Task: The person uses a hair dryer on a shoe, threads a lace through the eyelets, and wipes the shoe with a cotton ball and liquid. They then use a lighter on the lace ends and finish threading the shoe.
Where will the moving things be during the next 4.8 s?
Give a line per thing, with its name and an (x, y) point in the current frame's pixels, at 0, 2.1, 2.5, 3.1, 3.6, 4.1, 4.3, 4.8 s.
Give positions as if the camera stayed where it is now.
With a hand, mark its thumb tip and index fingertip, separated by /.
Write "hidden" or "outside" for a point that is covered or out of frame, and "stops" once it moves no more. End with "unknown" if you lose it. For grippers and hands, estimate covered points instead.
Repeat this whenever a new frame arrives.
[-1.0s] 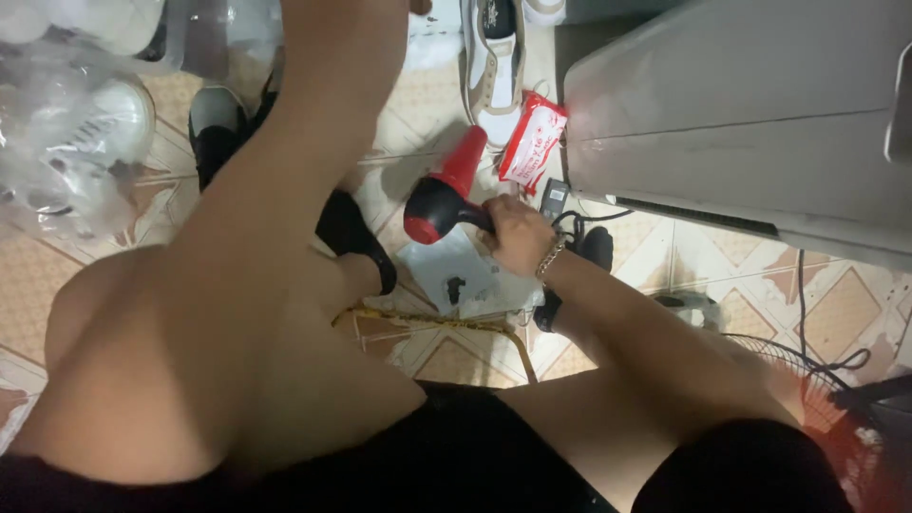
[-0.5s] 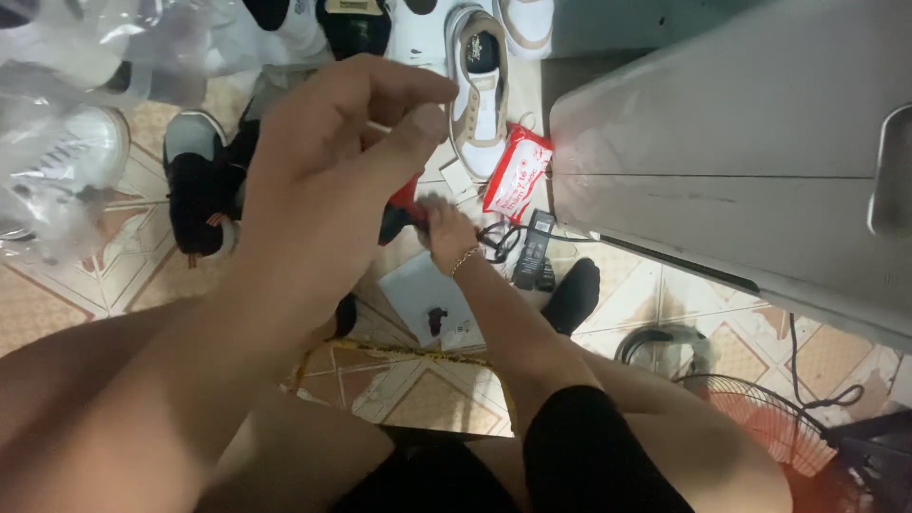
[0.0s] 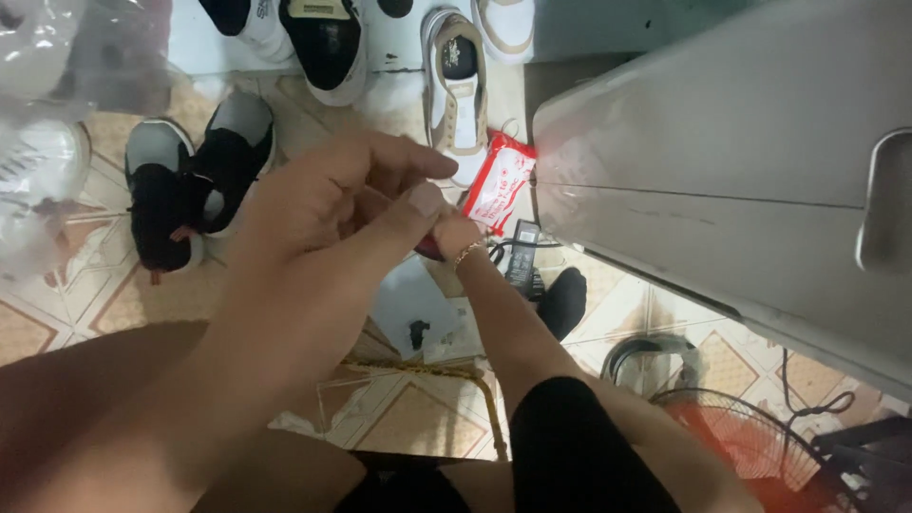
red and black hair dryer: (429, 248) (404, 348) stops
white shoelace: hidden outside outside outside outside (474, 434) (473, 432) (469, 428)

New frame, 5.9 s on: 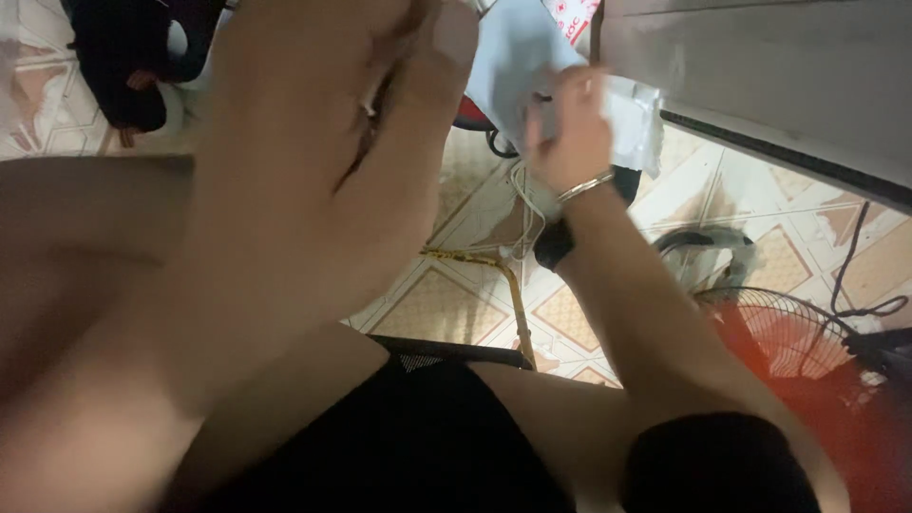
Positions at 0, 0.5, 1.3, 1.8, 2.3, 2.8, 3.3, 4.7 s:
white shoelace: (524, 207) (497, 165) outside outside outside outside outside outside
pale blue plastic mailer with label: (549, 88) (727, 235) stops
left hand: (450, 26)/(430, 93) (448, 49)/(456, 58) outside outside outside outside outside outside/(897, 53)
right hand: (541, 116)/(581, 68) (460, 163)/(460, 154) (837, 41)/outside unknown

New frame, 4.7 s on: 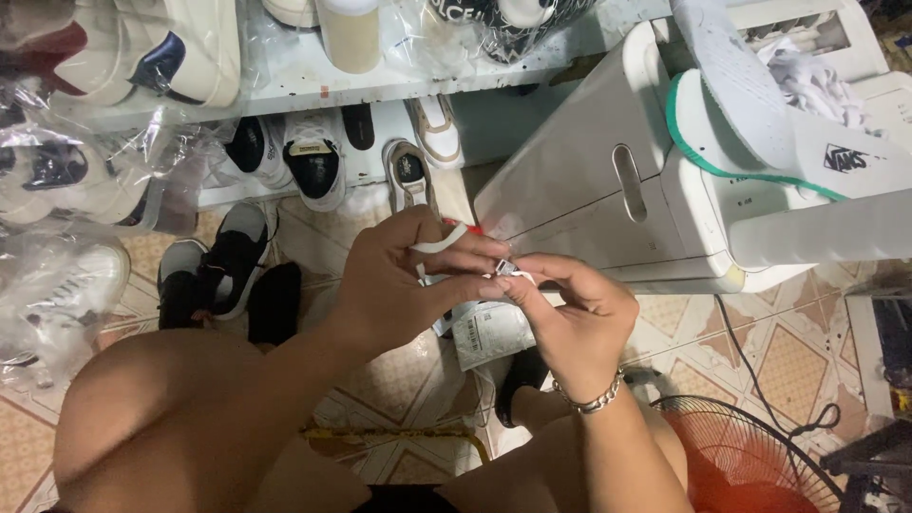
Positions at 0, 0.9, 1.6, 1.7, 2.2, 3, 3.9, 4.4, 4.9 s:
white shoelace: (447, 242) (479, 250) (488, 262) (486, 264) (484, 277) (508, 284) (492, 241) (483, 253) (503, 282)
small metal lace tag: (506, 268) (516, 269) (518, 262) (505, 260) (498, 266) (487, 276) (515, 255) (499, 268) (483, 278)
left hand: (489, 274)/(453, 259) (449, 236)/(441, 206) (469, 243)/(450, 229) (472, 251)/(452, 243) (478, 265)/(466, 244) (476, 270)/(463, 260) (441, 210)/(415, 209) (449, 228)/(467, 261) (471, 251)/(466, 290)
right hand: (511, 279)/(522, 263) (509, 282)/(525, 263) (511, 279)/(527, 260) (508, 279)/(523, 260) (499, 281)/(509, 266) (485, 285)/(498, 270) (514, 268)/(526, 252) (504, 282)/(511, 264) (484, 309)/(488, 262)

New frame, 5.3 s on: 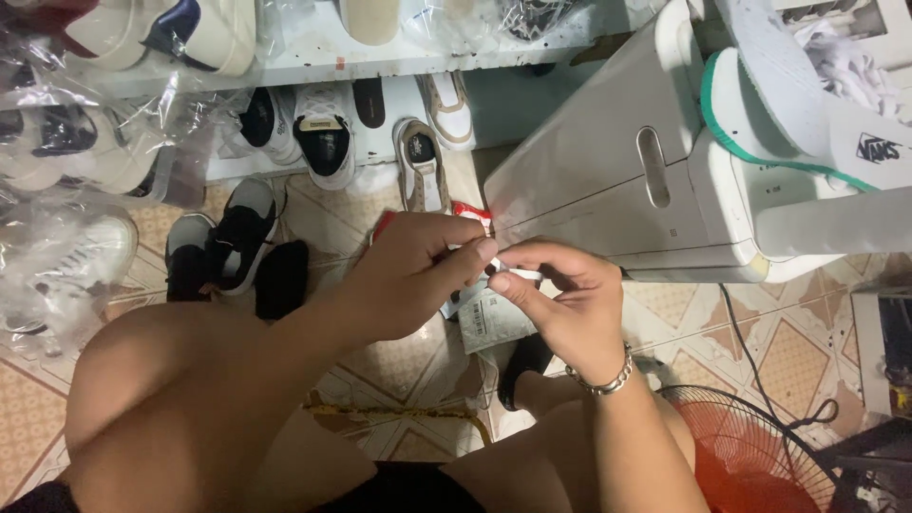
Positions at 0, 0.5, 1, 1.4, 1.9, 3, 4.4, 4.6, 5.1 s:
white shoelace: (493, 265) (429, 194) (508, 245) (527, 257) (484, 210) (487, 200) (546, 289) (573, 307) (475, 342)
small metal lace tag: (492, 268) (531, 256) (529, 255) (523, 257) (547, 252) (580, 221) (584, 294) hidden hidden
white and beige sneaker: (420, 168) (420, 168) (420, 168) (420, 168) (420, 168) (420, 168) (427, 169) (423, 174) outside
left hand: (485, 252)/(468, 282) (287, 125)/(319, 151) (395, 164)/(394, 128) (507, 243)/(500, 246) (408, 149)/(415, 174) (383, 164)/(366, 168) (411, 168)/(415, 151) (385, 214)/(384, 202) outside
right hand: (496, 283)/(504, 257) (528, 263)/(538, 251) (532, 258)/(544, 247) (528, 262)/(531, 251) (548, 256)/(556, 246) (575, 231)/(588, 221) (576, 307)/(584, 289) (589, 300)/(588, 261) (500, 345)/(499, 319)

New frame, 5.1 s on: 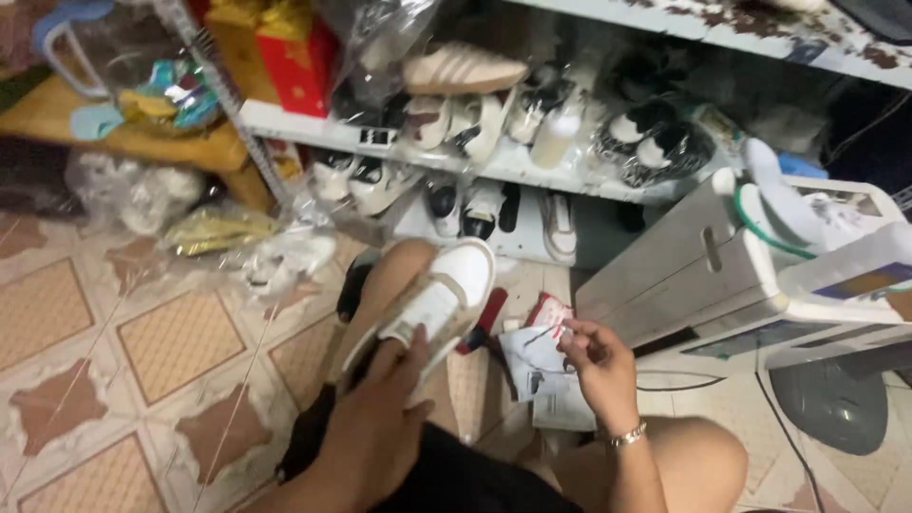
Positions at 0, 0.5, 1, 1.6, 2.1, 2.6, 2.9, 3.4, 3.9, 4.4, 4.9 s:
white shoelace: (549, 333) (489, 400) (495, 399) (523, 454) (555, 367) (453, 393) (446, 380) (467, 378) (470, 399) (405, 331) (402, 324)
small metal lace tag: hidden hidden (520, 432) (644, 476) hidden hidden hidden hidden hidden hidden hidden
white and beige sneaker: (422, 316) (370, 358) (370, 355) (361, 347) (361, 347) (361, 347) (361, 347) (361, 347) (361, 347) (361, 347) (366, 363)
left hand: (421, 399)/(418, 318) (439, 472)/(373, 365) (384, 473)/(382, 404) (409, 486)/(403, 468) (302, 330)/(292, 359) (408, 409)/(438, 395) (422, 417)/(461, 359) (429, 441)/(460, 379) (416, 450)/(454, 393) (374, 314)/(368, 285) (389, 320)/(384, 294)
right hand: (565, 337)/(568, 324) (475, 404)/(483, 383) (503, 429)/(518, 395) (628, 488)/(649, 457) (846, 442)/(835, 431) (556, 406)/(574, 367) (501, 408)/(508, 376) (454, 421)/(457, 405) (464, 430)/(469, 419) (439, 377)/(443, 365) (400, 350)/(403, 336)

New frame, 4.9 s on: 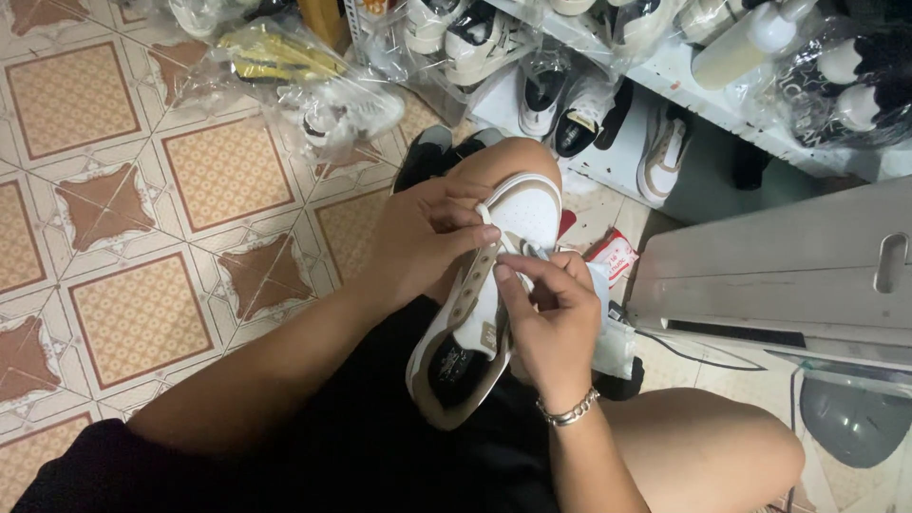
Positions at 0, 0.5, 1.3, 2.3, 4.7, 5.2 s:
white shoelace: (504, 242) (506, 244) (510, 243) (549, 267) (598, 219) (517, 143)
left hand: (490, 235)/(485, 198) (489, 236)/(495, 201) (483, 233)/(502, 184) (541, 277)/(556, 269) outside (506, 264)/(502, 252)
right hand: (496, 275)/(505, 259) (498, 272)/(506, 259) (496, 272)/(508, 252) (554, 308)/(625, 235) (883, 349)/(897, 326) (568, 283)/(573, 268)

